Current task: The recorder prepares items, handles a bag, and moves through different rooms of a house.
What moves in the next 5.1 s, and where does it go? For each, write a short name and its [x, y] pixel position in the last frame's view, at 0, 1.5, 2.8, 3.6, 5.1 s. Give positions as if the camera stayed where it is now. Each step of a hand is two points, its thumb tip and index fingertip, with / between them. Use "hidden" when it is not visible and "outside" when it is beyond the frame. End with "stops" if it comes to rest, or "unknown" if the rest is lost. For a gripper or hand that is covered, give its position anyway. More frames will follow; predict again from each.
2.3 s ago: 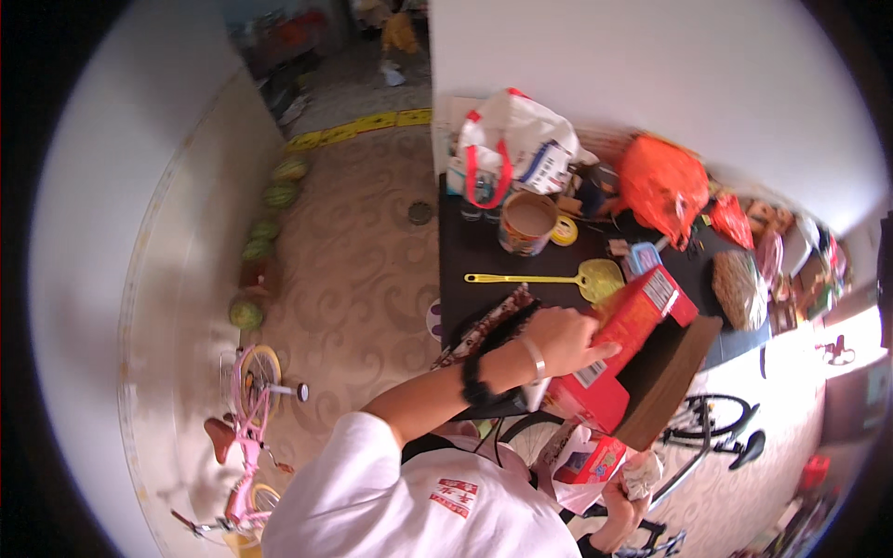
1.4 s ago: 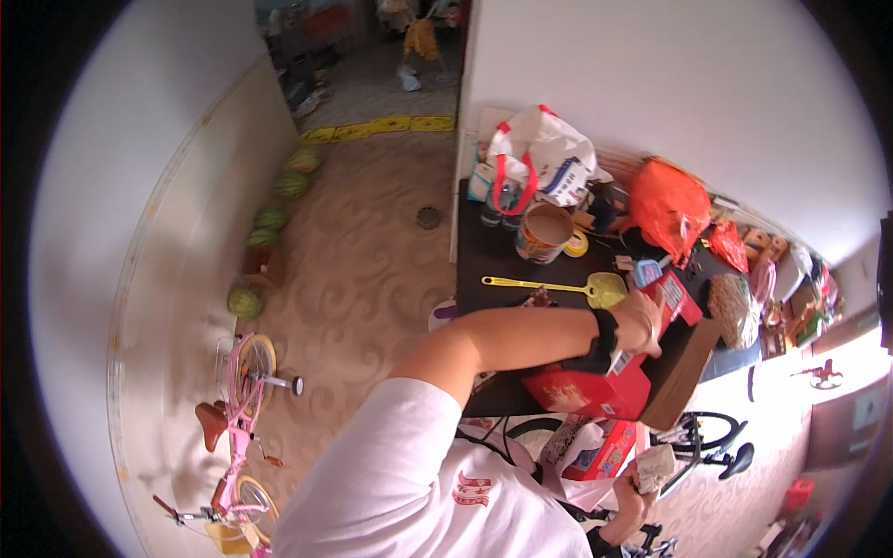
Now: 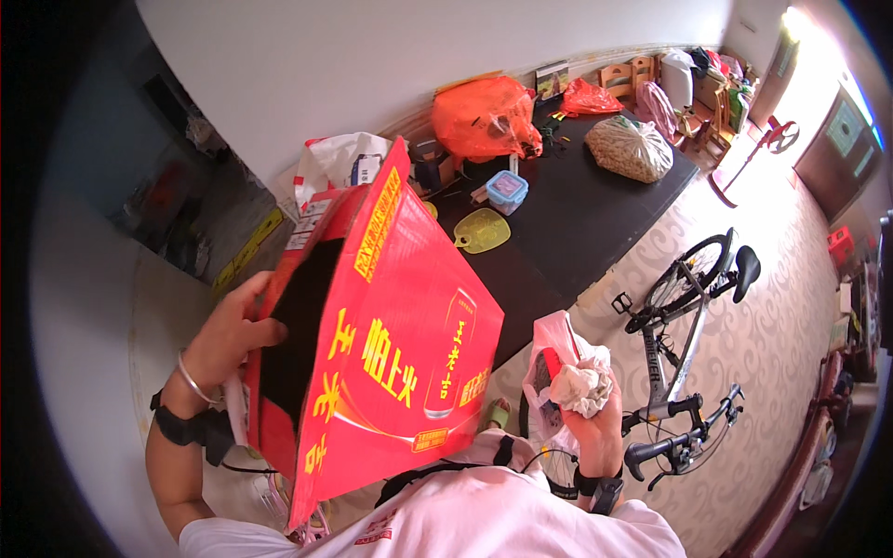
red cardboard drink box: [370, 328] [265, 406] [352, 313] [332, 310] [332, 310]
white plastic bag with red package: [550, 379] [468, 447] [391, 454] [385, 434] [450, 417]
crumpled off-white rag: [582, 382] [501, 445] hidden [365, 470] [467, 480]
yellow fly swatter: [472, 236] [472, 236] [472, 236] [472, 236] [422, 270]
white tissue: [236, 412] [278, 445] [372, 361] [332, 371] [337, 365]
left hand: [288, 333]/[297, 288] [273, 404]/[265, 400] [358, 338]/[350, 342] [339, 350]/[341, 350] [356, 336]/[352, 332]
right hand: [604, 364]/[590, 362] [509, 435]/[503, 432] [434, 462]/[429, 452] [392, 469]/[388, 456] [508, 478]/[503, 457]

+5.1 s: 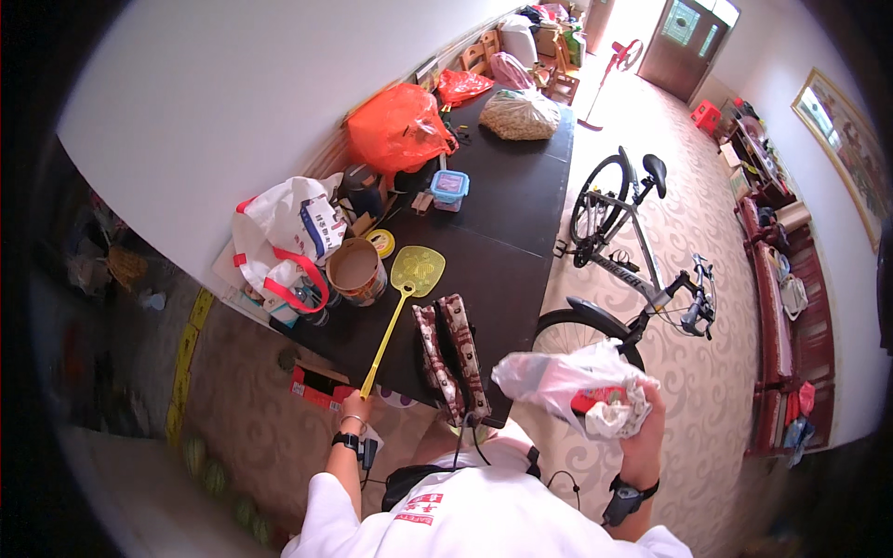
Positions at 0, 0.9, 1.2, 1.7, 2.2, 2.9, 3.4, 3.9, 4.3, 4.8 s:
white plastic bag with red package: [565, 382] [518, 251] [530, 247] [544, 250] [497, 193] [434, 193] [434, 177] stops
crumpled off-white rag: [618, 413] [553, 226] [570, 227] [586, 230] [523, 146] [441, 136] [469, 141] [521, 190] [474, 313] [479, 319]
brown patterned handbag: [451, 357] [448, 360] [446, 363] [456, 278] [410, 244] [435, 267] [433, 234] stops
white tissue: [373, 437] hidden hidden [467, 376] [448, 314] [459, 331] [480, 298] [471, 333] [468, 404] [498, 496]
left hand: [373, 397]/[364, 396] [460, 405]/[436, 404] [452, 404]/[437, 404] [449, 313]/[446, 316] [416, 269]/[407, 280] [424, 284]/[423, 287] [454, 242]/[429, 260] [427, 291]/[428, 297] [406, 393]/[403, 392] [440, 518]/[434, 511]
right hand: [646, 383]/[628, 375] [557, 205]/[547, 204] [573, 208]/[564, 206] [587, 210]/[579, 208] [514, 144]/[510, 141] [422, 135]/[425, 133] [456, 138]/[453, 136] [502, 183]/[501, 187] [456, 307]/[459, 314] [457, 312]/[462, 317]

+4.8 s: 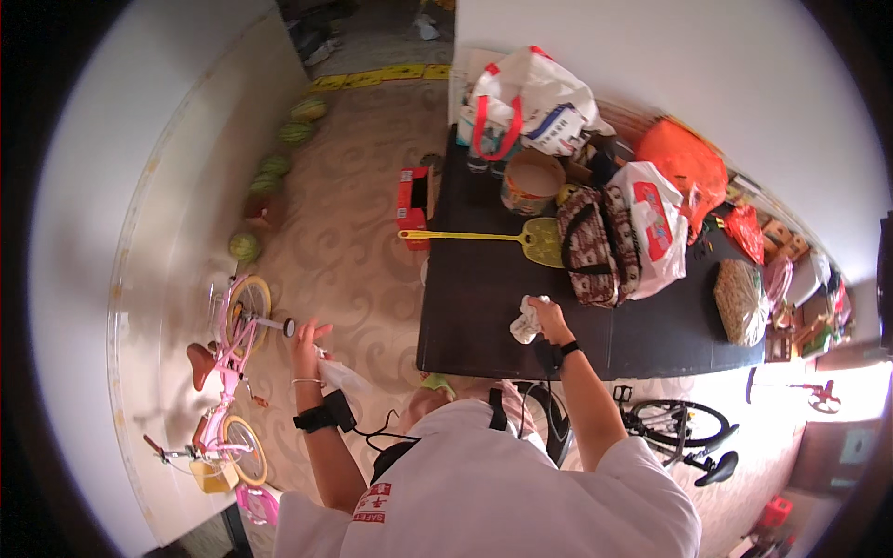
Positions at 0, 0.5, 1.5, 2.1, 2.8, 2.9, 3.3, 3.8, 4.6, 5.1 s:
white tissue: [342, 377] [326, 392] [336, 418] [269, 509] [247, 526] [245, 531] [250, 555] outside outside outside
left hand: [308, 321]/[315, 316] [279, 345]/[286, 336] [273, 403]/[275, 389] [253, 526]/[249, 512] [241, 518]/[238, 525] [238, 526]/[237, 527] outside outside outside outside
right hand: [529, 298]/[526, 305] [544, 287]/[551, 290] [552, 281]/[549, 279] [268, 503]/[262, 499] [244, 523]/[243, 527] [242, 528]/[241, 532] [242, 552]/[241, 554] outside outside outside

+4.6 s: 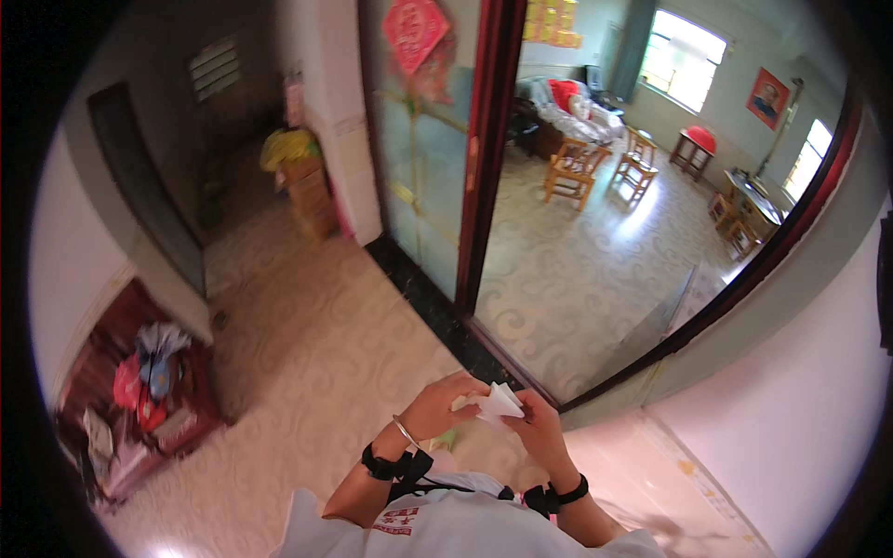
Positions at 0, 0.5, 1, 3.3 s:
white tissue: [497, 405] [571, 311] [589, 202] [457, 80]
left hand: [476, 414]/[489, 390] [558, 315]/[576, 300] [591, 200]/[589, 196] [388, 72]/[387, 76]
right hand: [503, 420]/[507, 405] [561, 316]/[573, 306] [590, 211]/[590, 209] [458, 78]/[460, 78]

